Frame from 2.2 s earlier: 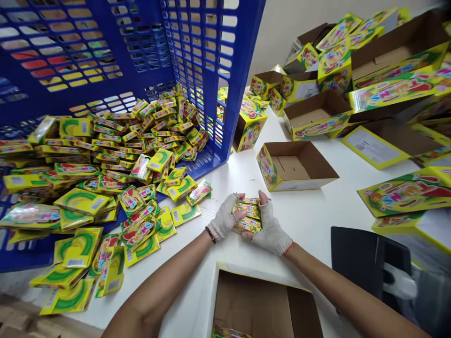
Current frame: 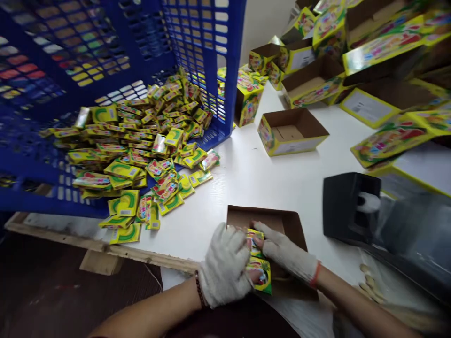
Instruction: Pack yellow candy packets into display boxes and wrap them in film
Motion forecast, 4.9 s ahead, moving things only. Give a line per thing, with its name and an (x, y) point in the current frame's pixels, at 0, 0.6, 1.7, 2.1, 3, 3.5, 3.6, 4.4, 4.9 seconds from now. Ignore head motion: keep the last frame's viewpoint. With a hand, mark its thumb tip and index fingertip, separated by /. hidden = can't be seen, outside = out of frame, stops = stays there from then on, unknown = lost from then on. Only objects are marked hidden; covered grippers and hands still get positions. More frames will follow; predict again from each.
stack of yellow candy packets: (254, 243) (245, 237) stops
stack of yellow candy packets: hidden hidden hidden hidden hidden (221, 175) (218, 174) (224, 179) (238, 175)
yellow candy packet: (185, 185) (185, 183) (268, 242) (265, 242) (278, 242) stops
right hand: (250, 234)/(246, 226) (200, 187)/(188, 180) (278, 249)/(271, 240) (270, 246)/(266, 240) unknown

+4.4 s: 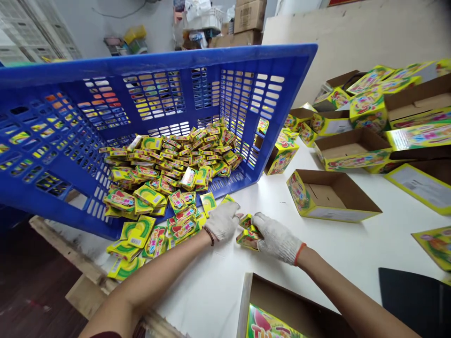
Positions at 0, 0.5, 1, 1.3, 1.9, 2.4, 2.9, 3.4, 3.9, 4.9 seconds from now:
stack of yellow candy packets: (249, 233) (265, 233) (270, 222) (271, 223) (247, 228) (257, 240) (264, 230) (296, 324) (283, 307) (276, 301)
left hand: (241, 218)/(240, 216) (237, 216)/(234, 206) (254, 216)/(254, 222) (217, 208)/(221, 210) (241, 206)/(238, 211) (250, 218)/(252, 215) (248, 221)/(247, 216) outside outside outside/(275, 324)
right hand: (245, 239)/(250, 231) (260, 228)/(260, 215) (270, 211)/(261, 208) (266, 218)/(265, 211) (254, 249)/(244, 222) (254, 259)/(260, 215) (261, 242)/(261, 221) outside/(283, 293) (285, 312)/(271, 294) (308, 316)/(299, 297)

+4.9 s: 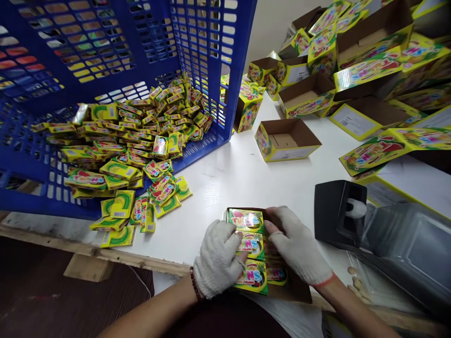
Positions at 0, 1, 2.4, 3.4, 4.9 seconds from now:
yellow candy packet: (163, 190) (166, 189) (270, 224) hidden hidden
yellow candy packet: hidden hidden (174, 204) (174, 204) (168, 195)
left hand: (244, 248)/(243, 232) (174, 195)/(168, 181) (251, 246)/(255, 223) (252, 247)/(255, 224) (187, 197)/(185, 187)

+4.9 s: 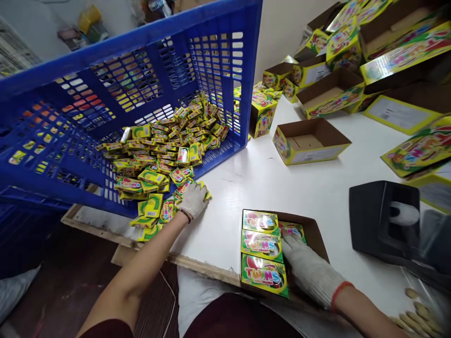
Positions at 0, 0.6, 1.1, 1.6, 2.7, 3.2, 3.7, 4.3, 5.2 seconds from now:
yellow candy packet: (190, 197) (309, 252) hidden hidden hidden hidden hidden hidden hidden
yellow candy packet: (204, 192) (204, 192) (204, 192) (211, 203) (294, 248) hidden hidden hidden hidden
yellow candy packet: (176, 218) (176, 218) hidden hidden (173, 210) (213, 212) (281, 214) (306, 226) (292, 232)
left hand: (208, 200)/(206, 191) (257, 229)/(259, 214) unknown
right hand: (297, 262)/(274, 238) (325, 255)/(306, 245) unknown

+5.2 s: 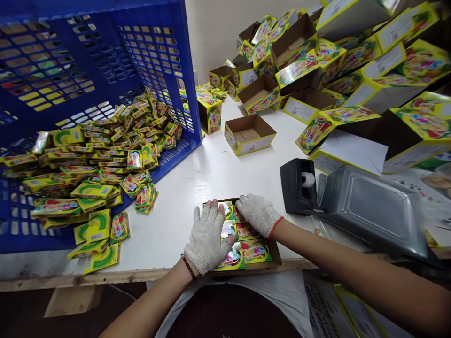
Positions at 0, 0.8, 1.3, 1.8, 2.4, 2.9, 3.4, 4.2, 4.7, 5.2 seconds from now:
yellow candy packet: (146, 195) (139, 197) (222, 227) (246, 231) hidden hidden hidden hidden hidden hidden
yellow candy packet: (131, 185) (131, 185) (131, 185) (133, 194) (219, 211) (256, 225) (248, 229) (249, 229) hidden hidden
yellow candy packet: hidden hidden (139, 205) (139, 205) (139, 205) (139, 205) (155, 201) (245, 213) hidden hidden
left hand: (231, 235)/(222, 208) (151, 204)/(141, 197) (216, 232)/(219, 209) (155, 206)/(150, 201) (214, 207)/(225, 204) (232, 230)/(232, 202) (161, 206)/(148, 193) (232, 232)/(222, 207) (171, 223)/(162, 210) (130, 231)/(122, 227)
right hand: (241, 208)/(240, 208) (249, 218)/(235, 214) unknown

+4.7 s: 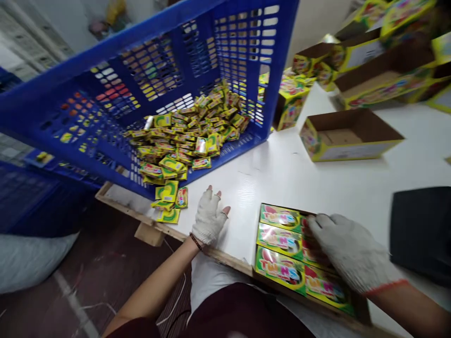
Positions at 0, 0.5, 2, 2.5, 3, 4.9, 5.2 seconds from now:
yellow candy packet: (182, 197) (184, 196) hidden (315, 279) (323, 284) hidden hidden
yellow candy packet: (162, 205) (162, 205) (162, 205) (167, 206) (177, 203) (316, 250) (331, 254)
yellow candy packet: (168, 216) (168, 216) (168, 216) (168, 216) (168, 216) (219, 241) (257, 215)
left hand: (224, 208)/(218, 194) (189, 202)/(183, 197) (297, 240)/(295, 230) (167, 210)/(164, 207) (171, 206)/(170, 206) (209, 240)/(214, 231) (255, 225)/(253, 216)

